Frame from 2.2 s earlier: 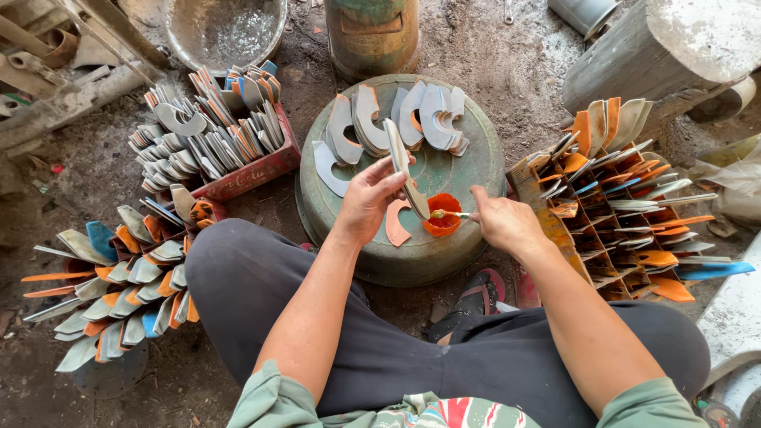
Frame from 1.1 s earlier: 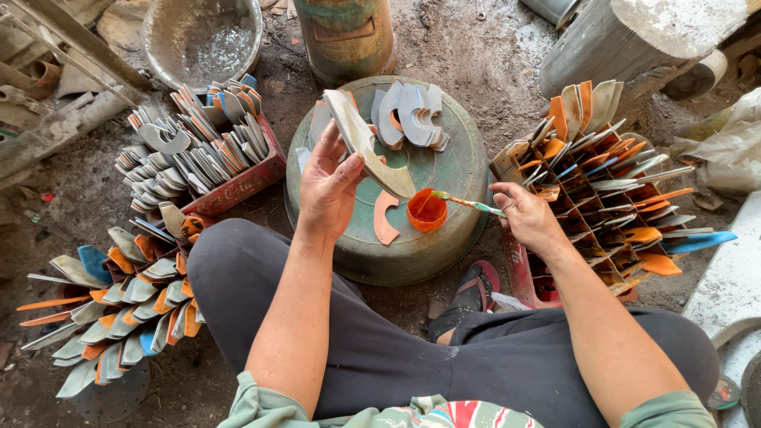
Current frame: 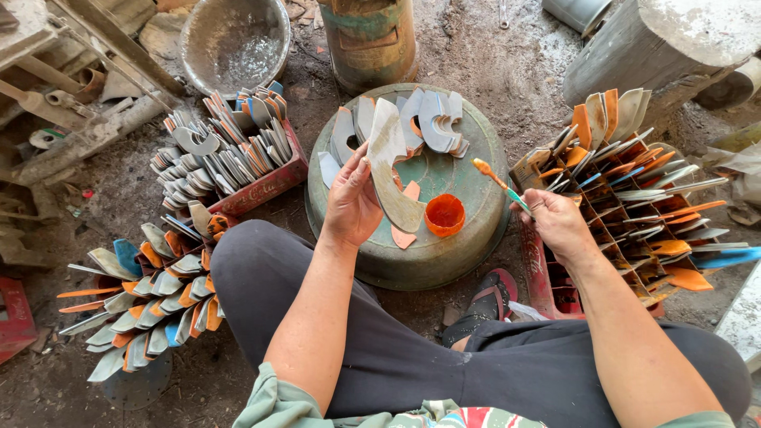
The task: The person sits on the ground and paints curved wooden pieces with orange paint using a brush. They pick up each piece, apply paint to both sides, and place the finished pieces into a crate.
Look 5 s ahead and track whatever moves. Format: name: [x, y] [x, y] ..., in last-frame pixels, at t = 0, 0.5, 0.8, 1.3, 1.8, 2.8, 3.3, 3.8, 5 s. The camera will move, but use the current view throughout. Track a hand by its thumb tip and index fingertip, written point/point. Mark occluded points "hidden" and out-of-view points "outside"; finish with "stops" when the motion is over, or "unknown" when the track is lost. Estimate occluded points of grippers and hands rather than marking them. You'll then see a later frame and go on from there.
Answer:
stack of curved grey pieces: [384, 165] [389, 166] [390, 170] [410, 191] [410, 192] [414, 199] [404, 187] [406, 189] [411, 195]
paint-stained green toothbrush: [504, 188] [496, 204] [497, 181] [446, 195] [461, 176] [479, 146] [461, 173] [444, 195] [464, 159]
left hand: [365, 162]/[377, 136] [369, 163]/[381, 135] [373, 164]/[383, 138] [393, 183]/[408, 159] [395, 185]/[411, 159] [397, 192]/[417, 166] [386, 180]/[405, 152] [387, 182]/[408, 154] [394, 191]/[414, 162]
right hand: [524, 192]/[513, 206] [517, 196]/[510, 220] [513, 200]/[498, 209] [472, 211]/[468, 211] [477, 198]/[479, 202] [490, 168]/[493, 176] [480, 191]/[484, 192] [468, 202]/[475, 200] [481, 179]/[485, 182]

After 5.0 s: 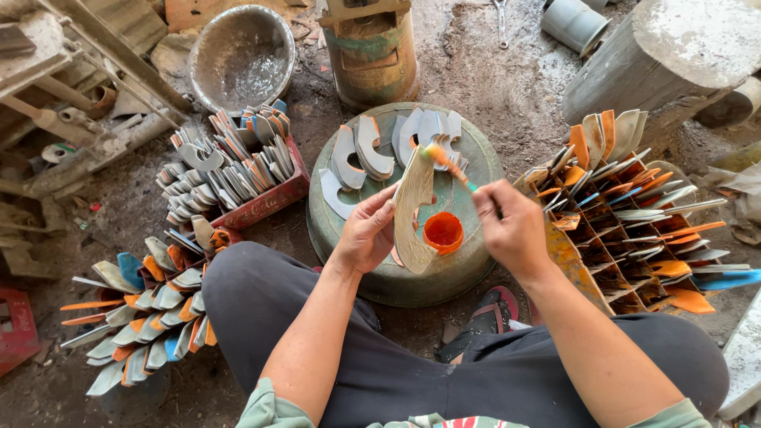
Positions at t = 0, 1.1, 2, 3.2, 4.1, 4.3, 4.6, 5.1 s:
stack of curved grey pieces: [408, 210] [384, 188] [389, 184] [423, 199] [395, 188] [370, 175] [393, 178] [390, 165]
paint-stained green toothbrush: [460, 176] [434, 246] [485, 175] [477, 184] [479, 180] [452, 214] [451, 219] [449, 226]
left hand: [391, 206]/[411, 178] [365, 186]/[379, 157] [375, 194]/[367, 147] [389, 207]/[414, 165] [377, 195]/[390, 164] [352, 184]/[364, 160] [379, 179]/[389, 159] [378, 167]/[389, 146]
right hand: [476, 195]/[480, 199] [461, 252]/[465, 249] [497, 203]/[520, 162] [470, 225]/[474, 231] [485, 205]/[473, 210] [463, 223]/[474, 221] [454, 227]/[456, 230] [462, 222]/[476, 220]

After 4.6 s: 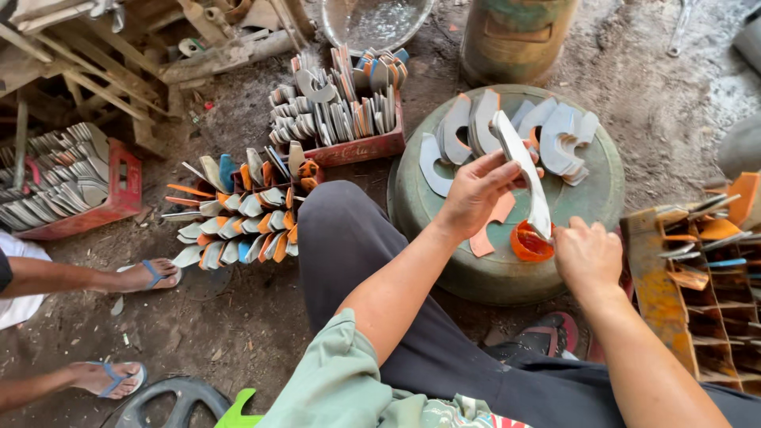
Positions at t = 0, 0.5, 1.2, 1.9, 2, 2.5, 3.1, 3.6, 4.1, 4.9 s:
stack of curved grey pieces: [524, 169] [526, 154] [536, 123] [545, 133] [545, 133] [546, 146] [549, 151] [546, 155] [556, 135] [566, 194]
paint-stained green toothbrush: [560, 230] [552, 236] [583, 252] [589, 255] [587, 255] [590, 251] [600, 248] [600, 241] [605, 230] [620, 233]
left hand: [510, 165]/[525, 146] [515, 153]/[530, 132] [514, 112]/[533, 95] [526, 121]/[551, 110] [528, 121]/[552, 112] [531, 127]/[555, 123] [527, 133]/[560, 128] [526, 138]/[554, 134] [530, 127]/[552, 111] [553, 169]/[582, 178]
right hand: [558, 239]/[558, 242] [570, 237]/[586, 240] [602, 267]/[604, 274] [600, 282]/[598, 283] [604, 282]/[597, 284] [613, 272]/[607, 278] [615, 271]/[598, 274] [619, 271]/[610, 267] [619, 245]/[610, 241] [642, 260]/[631, 251]

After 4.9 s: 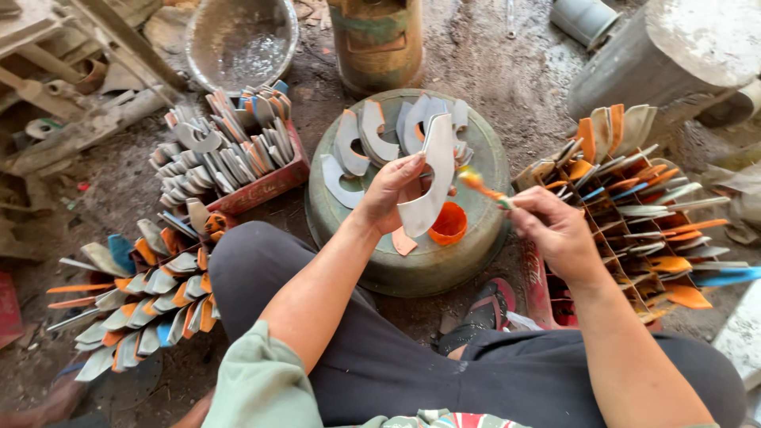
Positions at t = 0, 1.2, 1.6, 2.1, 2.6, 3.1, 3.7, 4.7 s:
stack of curved grey pieces: [439, 175] [447, 199] [441, 197] [440, 197] [442, 198] [445, 204] [431, 181] [395, 136]
paint-stained green toothbrush: [493, 196] [495, 171] [466, 220] [473, 213] [483, 214] [517, 166] [458, 228] [470, 219]
left hand: [420, 155]/[449, 158] [428, 185]/[456, 181] [424, 178]/[452, 177] [422, 179]/[453, 180] [420, 181]/[450, 182] [424, 190]/[456, 190] [409, 169]/[441, 163] [387, 148]/[384, 106]
right hand: [516, 215]/[506, 209] [515, 190]/[503, 199] [501, 227]/[494, 229] [507, 226]/[501, 225] [519, 224]/[514, 223] [539, 184]/[524, 198] [492, 239]/[489, 237] [481, 231]/[486, 216]

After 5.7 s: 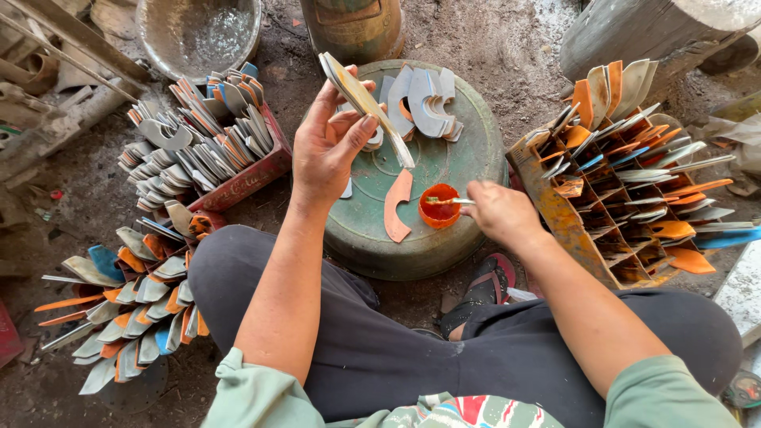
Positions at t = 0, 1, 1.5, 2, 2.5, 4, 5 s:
stack of curved grey pieces: [367, 107] [368, 99] [359, 107] [388, 123] [431, 154] [405, 137] [421, 145]
paint-stained green toothbrush: [458, 201] [469, 208] [477, 208] [501, 205] [473, 187] [485, 195] [480, 189]
left hand: [371, 124]/[347, 71] [368, 116]/[344, 60] [365, 131]/[330, 78] [395, 149]/[368, 98] [438, 187]/[418, 144] [403, 169]/[381, 115] [413, 180]/[399, 123]
right hand: [464, 210]/[476, 197] [491, 217]/[491, 219] [497, 218]/[488, 229] [519, 220]/[506, 233] [479, 223]/[478, 228] [490, 228]/[492, 235] [489, 223]/[494, 230]

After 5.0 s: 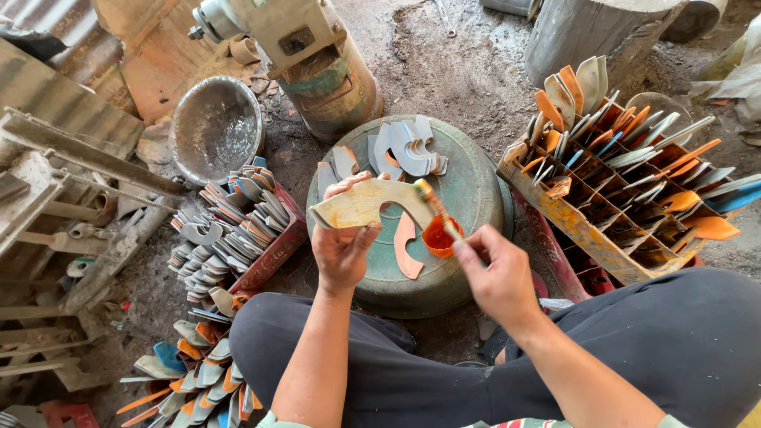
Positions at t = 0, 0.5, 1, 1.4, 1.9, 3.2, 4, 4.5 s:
stack of curved grey pieces: [373, 197] [383, 201] [393, 204] [380, 201] [354, 179] [732, 242] [732, 225] [732, 225]
paint-stained green toothbrush: [445, 218] [458, 208] [432, 217] [446, 216] [454, 218] outside outside outside
left hand: [375, 227]/[351, 185] [387, 229]/[367, 187] [403, 232]/[380, 192] [394, 226]/[370, 191] [362, 204]/[332, 169] [709, 259]/outside [707, 242]/[730, 171] [648, 231]/[641, 173]
right hand: [462, 245]/[469, 250] [466, 238]/[476, 241] [449, 249]/[460, 253] [454, 248]/[468, 256] [466, 251]/[475, 257] outside outside outside

